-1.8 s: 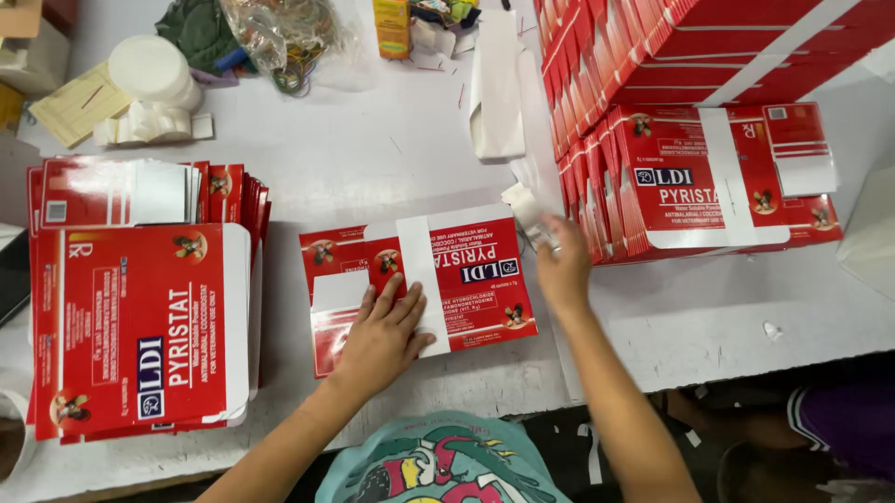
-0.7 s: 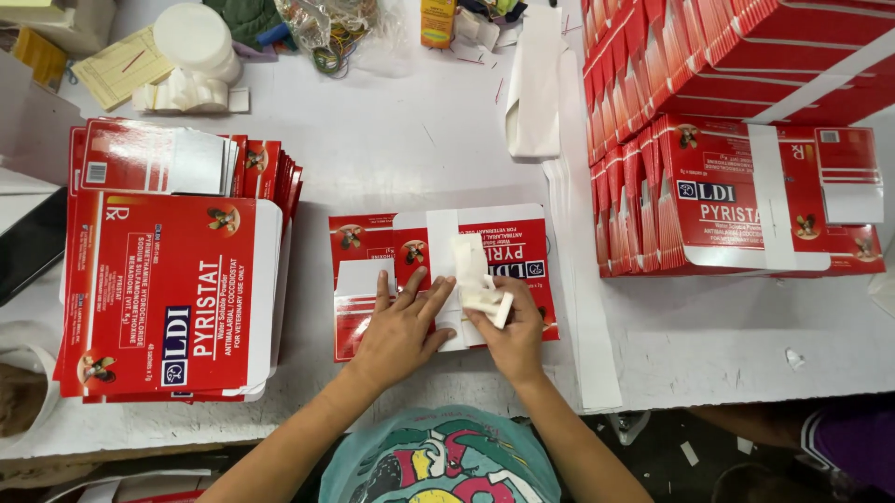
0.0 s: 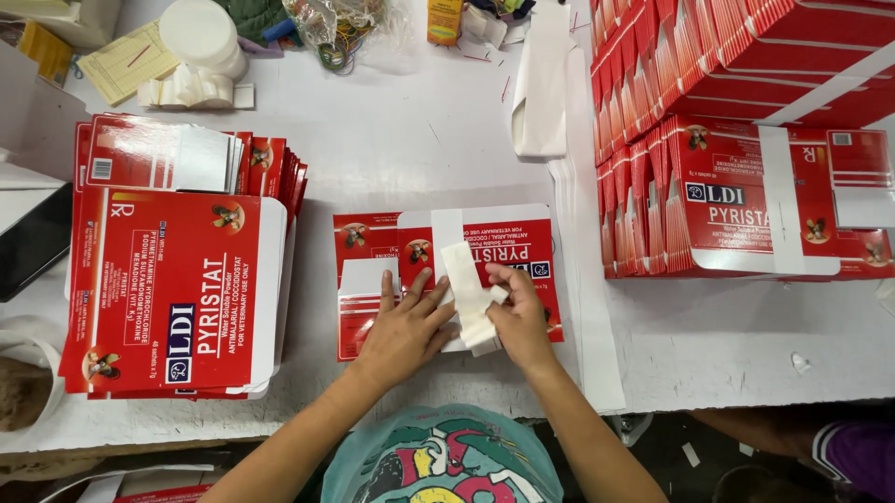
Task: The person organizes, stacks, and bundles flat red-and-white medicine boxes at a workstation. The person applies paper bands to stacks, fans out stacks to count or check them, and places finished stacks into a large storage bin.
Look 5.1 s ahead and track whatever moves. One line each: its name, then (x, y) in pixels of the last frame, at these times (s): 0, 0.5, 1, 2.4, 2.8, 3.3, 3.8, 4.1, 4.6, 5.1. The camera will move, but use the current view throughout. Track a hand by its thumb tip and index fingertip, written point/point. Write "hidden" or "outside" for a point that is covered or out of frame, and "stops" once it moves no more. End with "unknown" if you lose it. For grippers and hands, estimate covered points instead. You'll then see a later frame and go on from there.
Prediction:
bunch of cream tape strips: (471, 296) (465, 296) (471, 299) (469, 299) (471, 301) (472, 308) (468, 306) (472, 316) (474, 334) (485, 331)
left hand: (453, 334)/(452, 303) (454, 334)/(446, 276) (454, 334)/(439, 278) (456, 338)/(440, 278) (456, 337)/(442, 280) (455, 339)/(444, 283) (452, 335)/(461, 295) (451, 333)/(458, 299) (452, 333)/(459, 299) (453, 333)/(445, 279)
right hand: (489, 299)/(489, 273) (481, 318)/(476, 316) (473, 316)/(482, 281) (466, 327)/(489, 285) (470, 328)/(487, 290) (472, 334)/(462, 259) (471, 341)/(475, 340) (480, 353)/(482, 330) (473, 330)/(478, 291) (485, 348)/(459, 321)

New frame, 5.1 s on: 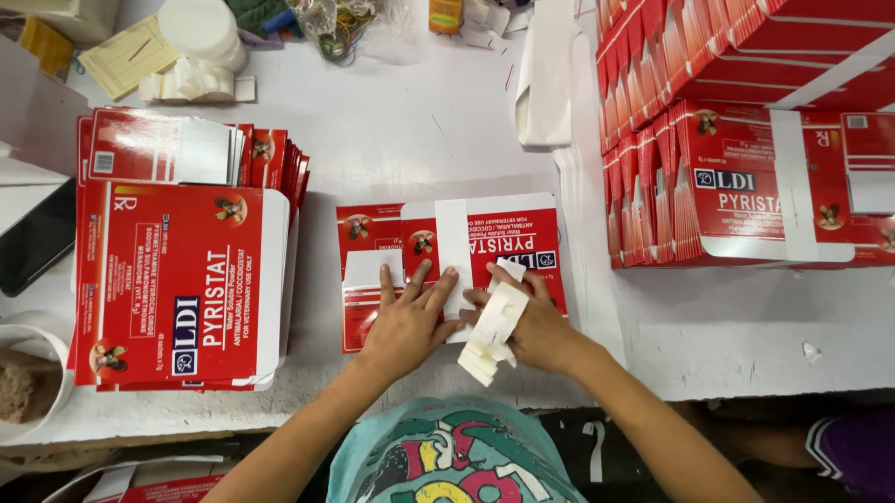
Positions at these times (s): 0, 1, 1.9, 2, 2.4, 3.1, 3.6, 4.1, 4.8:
bunch of cream tape strips: (492, 324) (480, 276) (462, 284) (464, 287) (465, 285) (464, 285) (466, 281) (463, 278) (597, 191)
right hand: (493, 341)/(466, 314) (485, 301)/(480, 275) (474, 302)/(466, 287) (470, 302)/(464, 284) (477, 304)/(473, 289) (478, 309)/(483, 300) (690, 254)/(639, 246) (582, 259)/(533, 204) (575, 240)/(648, 198)

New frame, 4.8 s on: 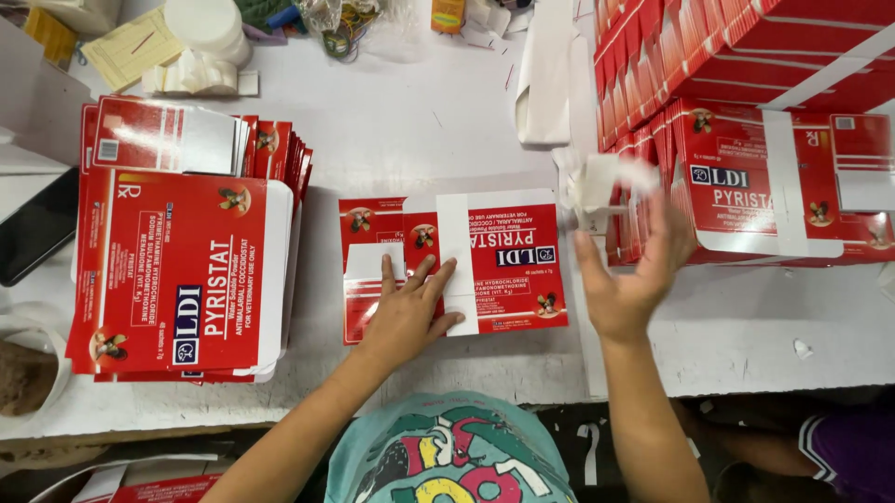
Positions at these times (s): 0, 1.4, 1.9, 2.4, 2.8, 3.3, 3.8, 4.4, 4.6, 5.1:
banded bundle of flat red boxes: (453, 264) (453, 264) (452, 263) (459, 402) (460, 416) (459, 389) (468, 387) (860, 240) (844, 193) (828, 167)
bunch of cream tape strips: (598, 190) (586, 217) stops
left hand: (463, 317)/(449, 261) (463, 325)/(432, 244) (365, 224)/(351, 216) (373, 429)/(310, 338) (377, 441)/(320, 357) (360, 439)/(335, 350) (362, 417)/(338, 335) (742, 154)/(699, 157) (740, 127)/(696, 143) (619, 144)/(594, 132)
right hand: (579, 233)/(652, 190) (466, 319)/(450, 298) (531, 236)/(527, 225) (547, 419)/(594, 332) (545, 431)/(592, 355) (541, 356)/(538, 323) (537, 433)/(545, 374) outside outside outside

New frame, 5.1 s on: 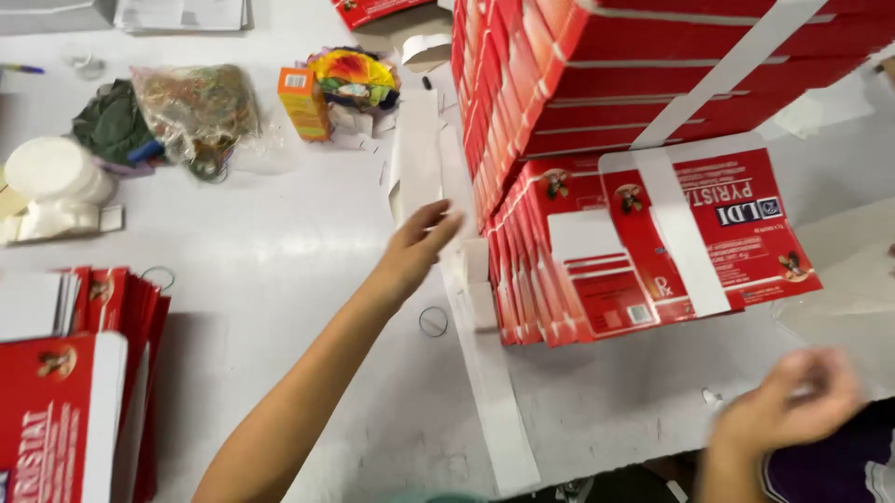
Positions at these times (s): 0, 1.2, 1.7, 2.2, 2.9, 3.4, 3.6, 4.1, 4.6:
long white paper band: (496, 391) (486, 403) (400, 384) (340, 359) (299, 380) (274, 384) stops
thick stack of loose flat red boxes: (63, 398) (63, 398) (63, 398) (63, 398) (63, 398) (63, 398) (63, 398) (41, 373) (74, 353)
left hand: (455, 218)/(447, 205) (469, 377)/(488, 398) (358, 194)/(379, 200) (340, 326)/(326, 293) (297, 491)/(273, 446) outside outside outside outside
right hand: (783, 350)/(810, 354) (507, 405)/(525, 383) outside (353, 469)/(350, 462) (345, 488)/(341, 467) (325, 498)/(330, 457) (314, 425)/(324, 383) (86, 461)/(109, 425) (92, 448)/(120, 415)

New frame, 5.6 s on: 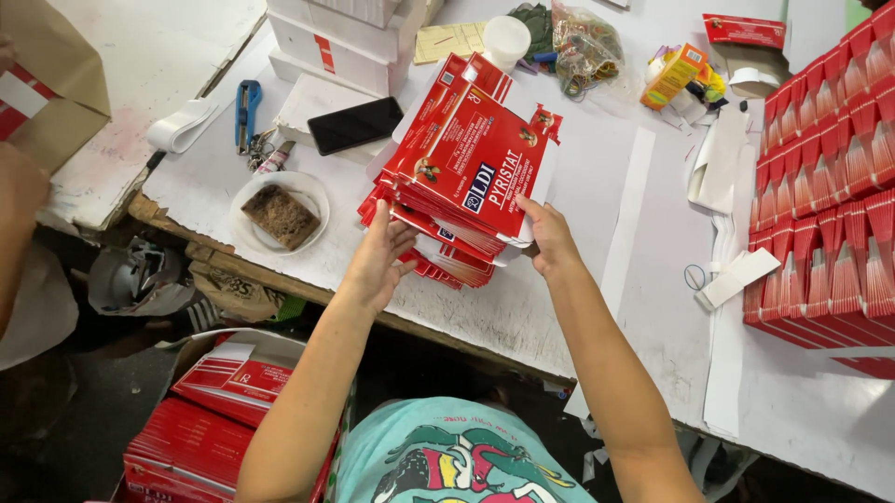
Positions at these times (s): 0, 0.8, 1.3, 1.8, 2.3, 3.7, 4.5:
thick stack of loose flat red boxes: (468, 156) (460, 168) (471, 161) (525, 183) (672, 273) (617, 347) (632, 333)
left hand: (378, 202)/(407, 222) (358, 223)/(398, 221) (326, 204)/(394, 192) (472, 213)/(465, 189) (627, 284)/(623, 209) (565, 272)/(568, 275) (698, 274)/(643, 212)
right hand: (521, 196)/(517, 198) (512, 172)/(518, 181) (522, 170)/(510, 174) (571, 220)/(552, 209) (672, 340)/(697, 299) (677, 479)/(650, 434) (636, 440)/(610, 405)

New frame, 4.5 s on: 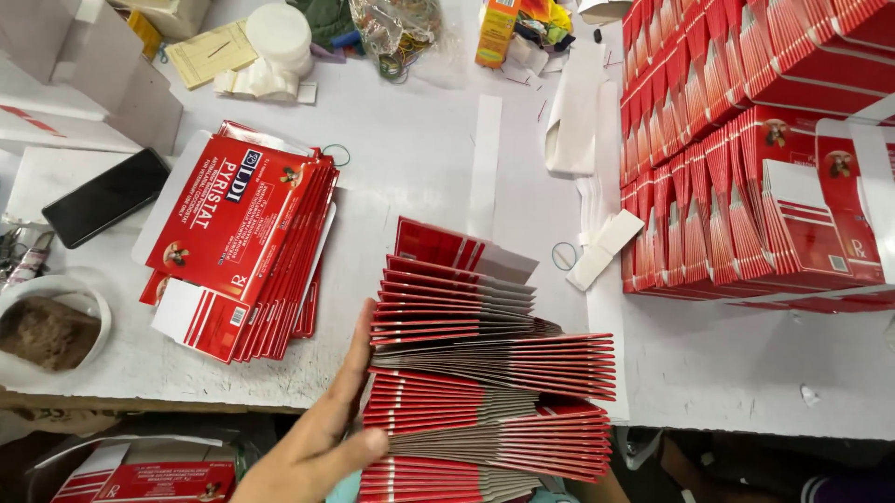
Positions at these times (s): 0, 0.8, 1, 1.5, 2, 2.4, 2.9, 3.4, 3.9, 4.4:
thick stack of loose flat red boxes: (482, 377) (475, 412) (487, 404) (508, 393) (491, 368) (492, 366) (502, 385) (504, 316) (479, 232) (505, 299)
thin bunch of flat red boxes: hidden hidden hidden hidden (459, 290) (454, 299) (461, 264) (456, 218) (749, 153) (561, 400)
left hand: (387, 436)/(377, 308) (376, 384)/(400, 373) (362, 360)/(403, 321) (385, 343)/(402, 291) (381, 335)/(396, 280) (381, 339)/(392, 284) (357, 484)/(383, 316) (451, 382)/(373, 253) (452, 258)/(409, 192) (441, 336)/(419, 254)
right hand: (539, 456)/(517, 417) (550, 421)/(522, 387) (594, 374)/(550, 340) (474, 301)/(448, 229) (436, 284)/(404, 261) (429, 317)/(394, 305) (448, 249)/(409, 193) (453, 209)/(444, 170) (693, 316)/(716, 262) (503, 419)/(506, 392)

